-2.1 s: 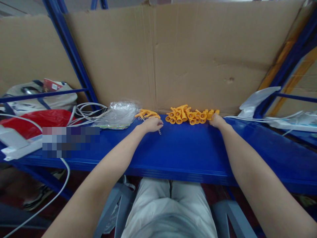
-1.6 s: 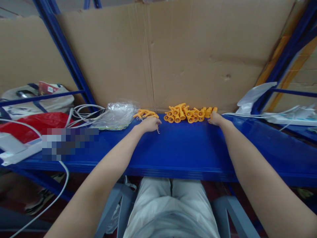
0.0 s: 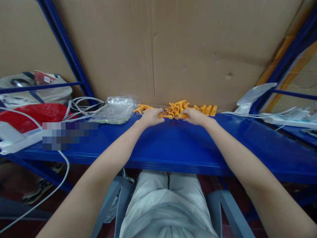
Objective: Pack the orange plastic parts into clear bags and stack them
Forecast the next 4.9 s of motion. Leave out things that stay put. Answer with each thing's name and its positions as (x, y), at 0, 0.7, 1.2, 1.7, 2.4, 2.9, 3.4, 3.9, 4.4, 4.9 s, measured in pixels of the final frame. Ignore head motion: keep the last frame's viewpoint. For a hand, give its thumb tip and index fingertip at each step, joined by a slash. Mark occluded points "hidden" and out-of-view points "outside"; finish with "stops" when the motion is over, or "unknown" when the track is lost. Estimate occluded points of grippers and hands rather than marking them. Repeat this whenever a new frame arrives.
orange plastic corkscrew sleeve: (184, 116) (182, 117) (179, 117) stops
right hand: (184, 119)/(180, 117) (182, 120)/(179, 118) (179, 119)/(174, 113) (182, 122)/(178, 111) (180, 110)/(182, 117) (179, 115)/(182, 121) (180, 111)/(181, 121) (178, 114)/(181, 121) (179, 110)/(181, 118) (180, 110)/(180, 119)

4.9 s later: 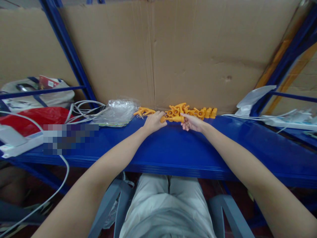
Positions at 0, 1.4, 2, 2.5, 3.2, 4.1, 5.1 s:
orange T-handle corkscrew: (165, 119) (183, 106) (184, 106) (184, 106) (184, 106) (184, 106) hidden
orange plastic corkscrew sleeve: (178, 119) (184, 113) (185, 113) (182, 112) (182, 112) (182, 112) hidden
left hand: (164, 122)/(165, 117) (150, 120)/(151, 118) (152, 121)/(151, 117) (154, 122)/(153, 117) (156, 123)/(156, 118) (156, 123)/(157, 120) (148, 120)/(153, 121)
right hand: (180, 113)/(180, 122) (182, 112)/(180, 109) (181, 113)/(180, 108) (179, 113)/(179, 106) (208, 107)/(212, 100) (204, 110)/(206, 109) (209, 116)/(213, 116)

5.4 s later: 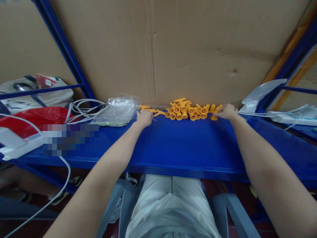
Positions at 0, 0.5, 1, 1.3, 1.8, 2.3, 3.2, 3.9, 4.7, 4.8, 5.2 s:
orange T-handle corkscrew: (145, 114) (152, 118) (157, 128) (159, 127) (164, 125) (166, 121) (167, 121) (167, 119) stops
orange plastic corkscrew sleeve: (214, 118) (214, 118) (215, 120) (215, 119) (212, 118) (198, 114) (192, 119) (186, 120) stops
left hand: (149, 118)/(153, 119) (153, 107)/(154, 107) (168, 120)/(168, 121) (162, 122)/(158, 123) (162, 127)/(160, 126) (163, 123)/(163, 120) (164, 123)/(164, 120) (167, 122)/(167, 117) stops
right hand: (213, 114)/(216, 114) (213, 116)/(216, 116) (212, 116)/(216, 116) (211, 116)/(214, 115) (206, 119)/(209, 118) (196, 116)/(191, 111) (191, 121)/(188, 116) (185, 121)/(180, 115) (186, 122)/(186, 115) (185, 120)/(187, 115) (184, 114)/(187, 116)

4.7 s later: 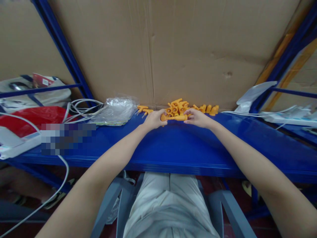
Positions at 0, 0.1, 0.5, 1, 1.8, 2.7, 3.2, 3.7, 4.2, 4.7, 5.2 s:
orange T-handle corkscrew: (165, 118) (165, 117) (165, 118) (165, 117) (165, 117) (165, 117) (164, 114) (177, 99) (170, 95) hidden hidden
orange plastic corkscrew sleeve: (181, 118) (180, 117) (180, 117) (180, 117) (180, 116) (180, 117) (178, 114) (191, 100) (177, 101) hidden hidden
left hand: (164, 121)/(165, 116) (164, 121)/(165, 116) (164, 121)/(165, 116) (165, 121)/(165, 116) (164, 121)/(165, 115) (164, 120)/(165, 114) (164, 117)/(164, 110) (150, 115)/(149, 108) (149, 118)/(152, 116) stops
right hand: (183, 121)/(183, 115) (182, 120)/(183, 115) (181, 114)/(184, 116) (181, 119)/(184, 117) (180, 118)/(184, 117) (180, 113)/(183, 121) (181, 113)/(182, 113) (188, 103)/(192, 97) (175, 101)/(170, 95) (157, 105)/(155, 106) (160, 111)/(158, 112)

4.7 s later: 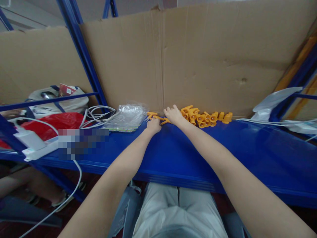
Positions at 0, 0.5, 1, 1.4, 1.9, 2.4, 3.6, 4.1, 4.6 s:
orange T-handle corkscrew: (165, 121) (165, 121) (166, 124) (164, 113) (169, 114) (180, 130) (177, 134) (178, 134) (173, 125)
orange plastic corkscrew sleeve: (227, 119) (227, 119) (227, 119) (227, 119) (226, 119) (225, 119) hidden (225, 123) (205, 117)
left hand: (158, 126)/(160, 124) (158, 126)/(159, 123) (160, 126)/(161, 124) (160, 118)/(161, 118) (167, 118)/(167, 114) (176, 134)/(179, 135) (173, 135)/(173, 134) (173, 135)/(174, 133) (171, 129)/(171, 124)
right hand: (167, 112)/(165, 112) (170, 117)/(168, 118) (171, 122)/(168, 118) (187, 107)/(181, 101) (218, 118)/(216, 112) (223, 122)/(220, 119) unknown

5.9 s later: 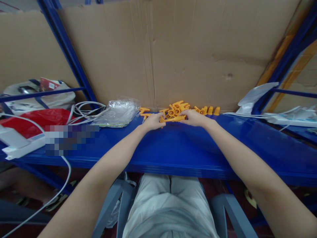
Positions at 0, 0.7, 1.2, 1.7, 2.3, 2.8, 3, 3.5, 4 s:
orange T-handle corkscrew: (164, 120) (163, 119) (163, 118) (163, 117) (164, 117) (164, 117) (164, 118) (185, 91) (192, 106)
orange plastic corkscrew sleeve: (179, 118) (176, 119) (176, 119) (177, 118) (176, 118) (177, 119) (177, 118) (198, 97) (195, 111)
left hand: (163, 123)/(164, 119) (163, 122)/(163, 117) (163, 120)/(163, 116) (164, 120)/(163, 115) (166, 120)/(163, 115) (166, 120)/(163, 116) (166, 120)/(163, 116) (155, 114)/(153, 103) (152, 120)/(153, 119)
right hand: (181, 121)/(177, 118) (180, 119)/(179, 119) (179, 118)/(182, 119) (179, 115)/(180, 119) (178, 119)/(178, 118) (178, 117)/(180, 121) (178, 115)/(181, 121) (193, 97)/(198, 96) (193, 111)/(192, 107)

